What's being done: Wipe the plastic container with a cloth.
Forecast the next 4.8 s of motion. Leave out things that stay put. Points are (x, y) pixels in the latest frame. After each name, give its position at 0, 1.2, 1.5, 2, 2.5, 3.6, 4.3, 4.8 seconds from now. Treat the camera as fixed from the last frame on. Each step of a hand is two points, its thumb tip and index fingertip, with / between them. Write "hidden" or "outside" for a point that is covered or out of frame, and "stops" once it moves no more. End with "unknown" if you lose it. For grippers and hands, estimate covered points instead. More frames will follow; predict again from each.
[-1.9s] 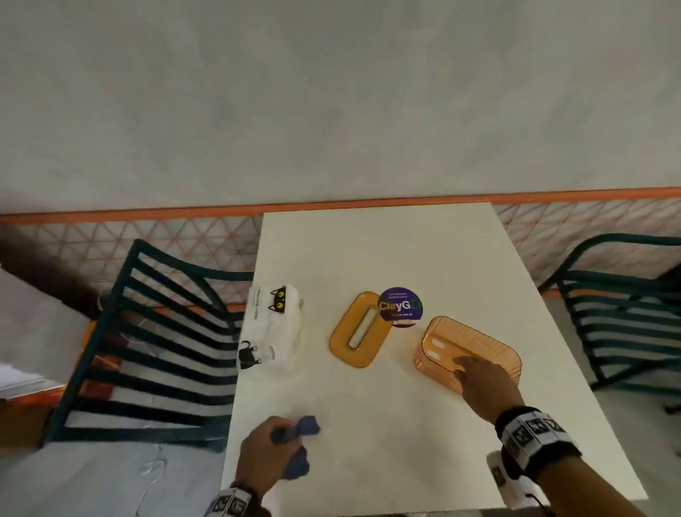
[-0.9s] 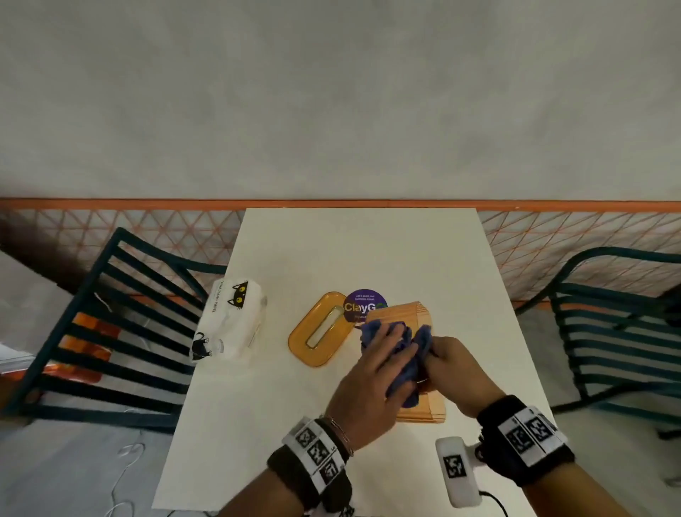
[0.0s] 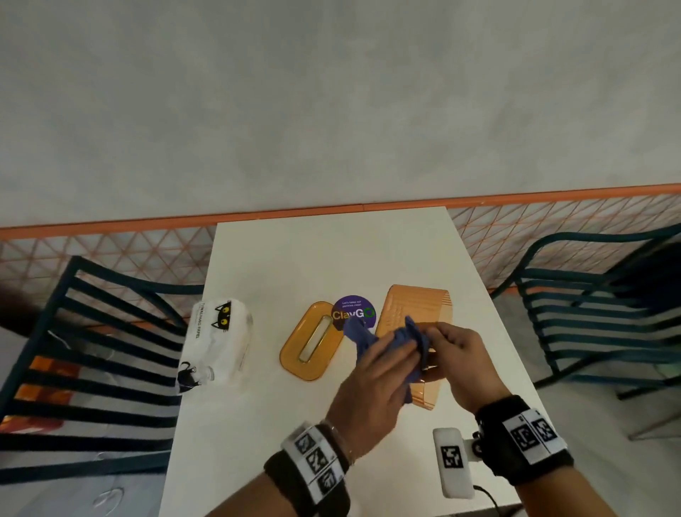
orange ribbed plastic container: (417, 325) (405, 377) (401, 373) (403, 381) (395, 354) (366, 383) (391, 364) (400, 364)
blue cloth: (396, 348) (355, 372) (388, 322) (381, 330) (359, 317) (323, 384) (367, 326) (369, 313)
left hand: (406, 380)/(419, 351) (358, 327)/(371, 334) (396, 345)/(390, 300) (398, 370)/(409, 336) (366, 324)/(366, 311) (344, 322)/(353, 342) (381, 358)/(387, 331) (399, 341)/(405, 315)
right hand: (431, 332)/(411, 334) (419, 355)/(397, 355) (414, 338)/(385, 337) (421, 327)/(396, 319) (430, 332)/(403, 329) (404, 399)/(381, 402) (405, 343)/(384, 348) (413, 333)/(393, 339)

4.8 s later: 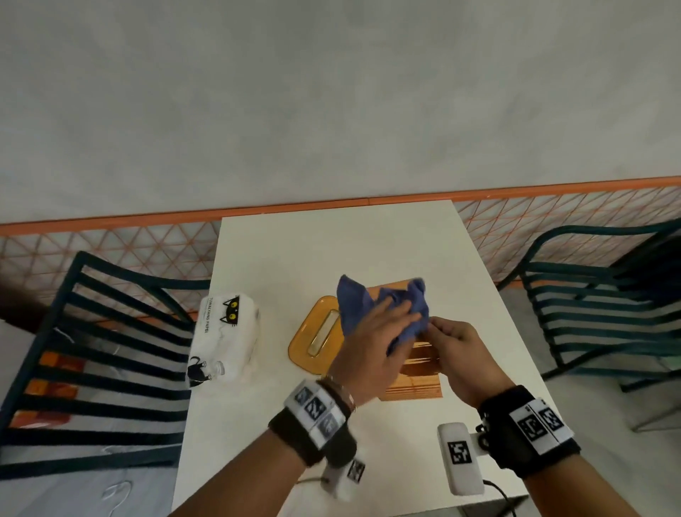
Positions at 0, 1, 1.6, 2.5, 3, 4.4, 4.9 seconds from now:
orange ribbed plastic container: (413, 357) (403, 345) (394, 364) (389, 344) (384, 351) (387, 396) (411, 307)
blue cloth: (381, 307) (345, 378) (338, 407) (335, 357) (337, 385) (386, 319) (379, 339)
left hand: (412, 334)/(417, 309) (367, 346)/(359, 325) (374, 369)/(363, 364) (378, 387)/(354, 340) (360, 340)/(355, 342) (410, 339)/(408, 318) (399, 366)/(396, 336)
right hand: (426, 326)/(405, 332) (438, 327)/(415, 325) (425, 339)/(409, 340) (427, 333)/(405, 330) (428, 320)/(396, 338) (412, 342)/(395, 342) (438, 329)/(419, 323)

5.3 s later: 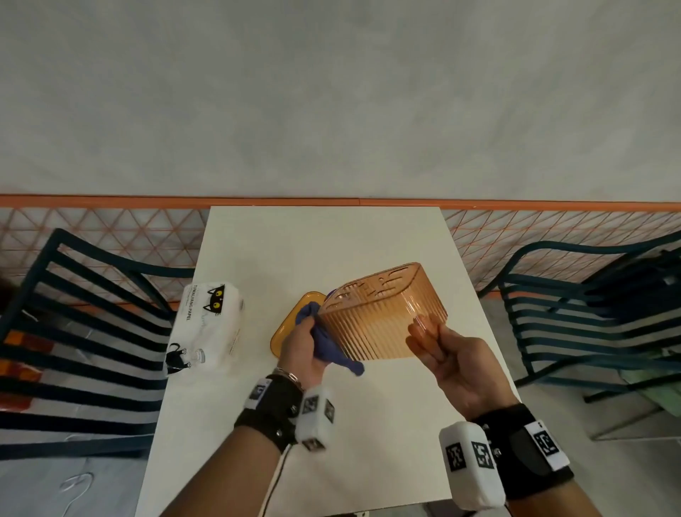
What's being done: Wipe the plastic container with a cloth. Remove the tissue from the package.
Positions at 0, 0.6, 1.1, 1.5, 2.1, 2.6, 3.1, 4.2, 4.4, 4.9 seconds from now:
orange ribbed plastic container: (383, 313) (377, 395) (408, 401) (421, 411) (371, 405) (302, 379) (274, 376) (224, 386) stops
blue cloth: (326, 341) (363, 332) (239, 442) (219, 459) stops
cat-print tissue package: (204, 327) (204, 327) (204, 327) (204, 327) (204, 327) (204, 327) (204, 327) (206, 325) (203, 331) (187, 342)
left hand: (318, 314)/(324, 313) (365, 343)/(367, 335) (243, 405)/(246, 411) (331, 380)/(302, 381) (307, 395)/(305, 402) (275, 380)/(276, 385) (250, 375)/(251, 385) (193, 369)/(197, 342) (185, 383)/(199, 353) (197, 390)/(178, 357)
right hand: (440, 327)/(423, 319) (415, 376)/(403, 392) (426, 376)/(413, 391) (396, 386)/(391, 400) (380, 380)/(393, 349) (364, 395)/(359, 398) (348, 394)/(356, 387) (293, 347)/(293, 341) (292, 355)/(289, 351) (214, 353)/(236, 331)

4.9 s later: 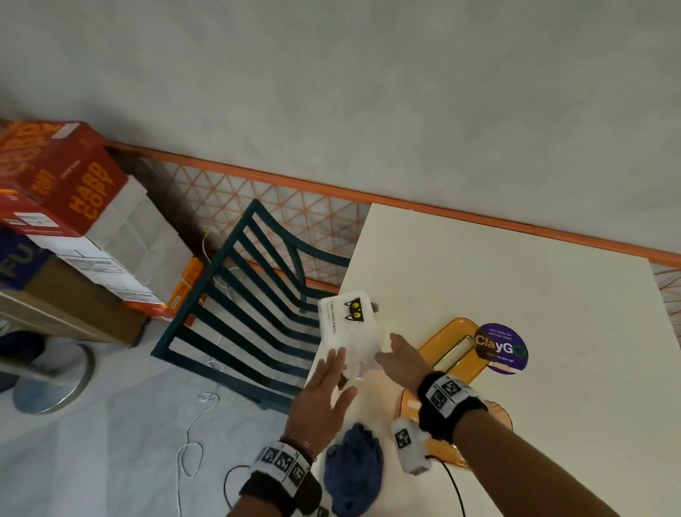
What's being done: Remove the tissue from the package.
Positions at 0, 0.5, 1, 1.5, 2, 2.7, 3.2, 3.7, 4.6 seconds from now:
cat-print tissue package: (349, 334) (346, 335) (340, 355) (345, 352) (340, 358) (328, 334) (329, 313) (330, 312) (372, 345)
left hand: (356, 386)/(344, 348) (341, 344)/(336, 331) (352, 377)/(322, 341) (352, 393)/(326, 323) (317, 369)/(325, 360) (303, 332)/(314, 342) (296, 320)/(306, 324) (309, 317)/(310, 329) (340, 369)/(321, 366)
right hand: (373, 355)/(389, 337) (359, 343)/(362, 346) (356, 379)/(361, 383) (392, 364)/(399, 360) (378, 367)/(358, 321) (342, 361)/(338, 306) (378, 308)/(370, 308) (371, 302)/(374, 316) (396, 345)/(399, 329)

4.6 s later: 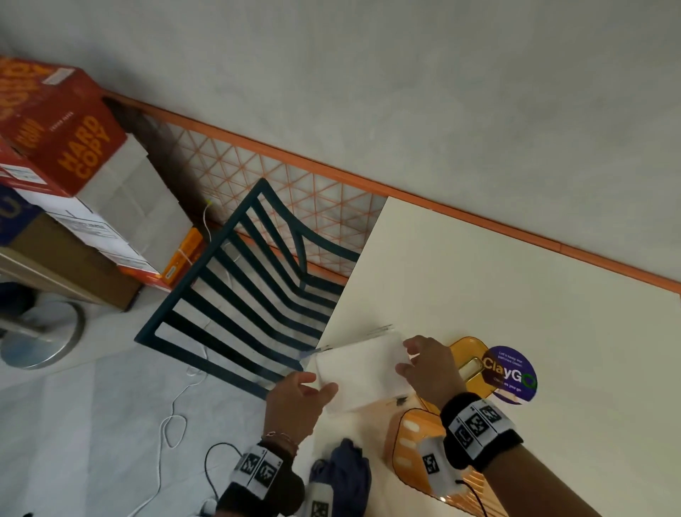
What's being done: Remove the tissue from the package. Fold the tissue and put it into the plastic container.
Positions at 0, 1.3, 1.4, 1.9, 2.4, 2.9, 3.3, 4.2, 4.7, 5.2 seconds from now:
white tissue stack: (361, 371) (362, 363) (364, 358) (368, 364) (365, 384) (363, 375) (362, 367) (473, 462) (476, 481) (491, 490)
left hand: (336, 384)/(316, 377) (349, 386)/(339, 351) (349, 380)/(337, 344) (347, 349)/(340, 349) (344, 372)/(343, 367) (352, 390)/(328, 341) (341, 386)/(337, 358) (422, 437)/(413, 402) (427, 428)/(430, 412) (447, 451)/(449, 432)
right hand: (400, 365)/(404, 345) (396, 370)/(397, 361) (395, 364)/(398, 355) (385, 354)/(403, 294) (385, 387)/(376, 339) (384, 358)/(383, 346) (385, 375)/(379, 354) (489, 442)/(481, 433) (488, 465)/(489, 449) (508, 461)/(517, 450)

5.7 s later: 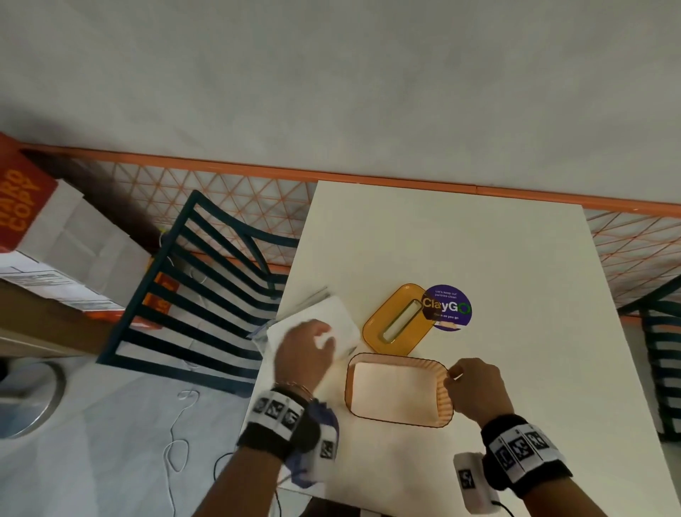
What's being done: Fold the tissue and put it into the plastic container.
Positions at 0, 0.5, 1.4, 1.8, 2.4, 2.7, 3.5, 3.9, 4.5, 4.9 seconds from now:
orange ribbed plastic container: (398, 390) (397, 391) (397, 389) (410, 400) (410, 400) (410, 400) (410, 400) (410, 400) (410, 400) (398, 404)
white tissue stack: hidden hidden (322, 333) (354, 360) (395, 384) (399, 389) (401, 392) (406, 392) (397, 391) (397, 391)
left hand: (336, 337)/(330, 325) (315, 354)/(288, 312) (320, 340)/(305, 318) (354, 373)/(346, 355) (375, 382)/(369, 369) (373, 387)/(367, 366) (370, 384)/(359, 344) (386, 385)/(385, 356) (388, 372)/(387, 363) (309, 352)/(287, 316)
right hand: (450, 380)/(448, 381) (452, 383)/(449, 382) (452, 381)/(449, 378) (378, 378)/(398, 308) (407, 385)/(414, 378) (418, 391)/(433, 374) (424, 388)/(428, 370) (428, 389)/(428, 367) (422, 382)/(413, 368) (453, 390)/(446, 383)

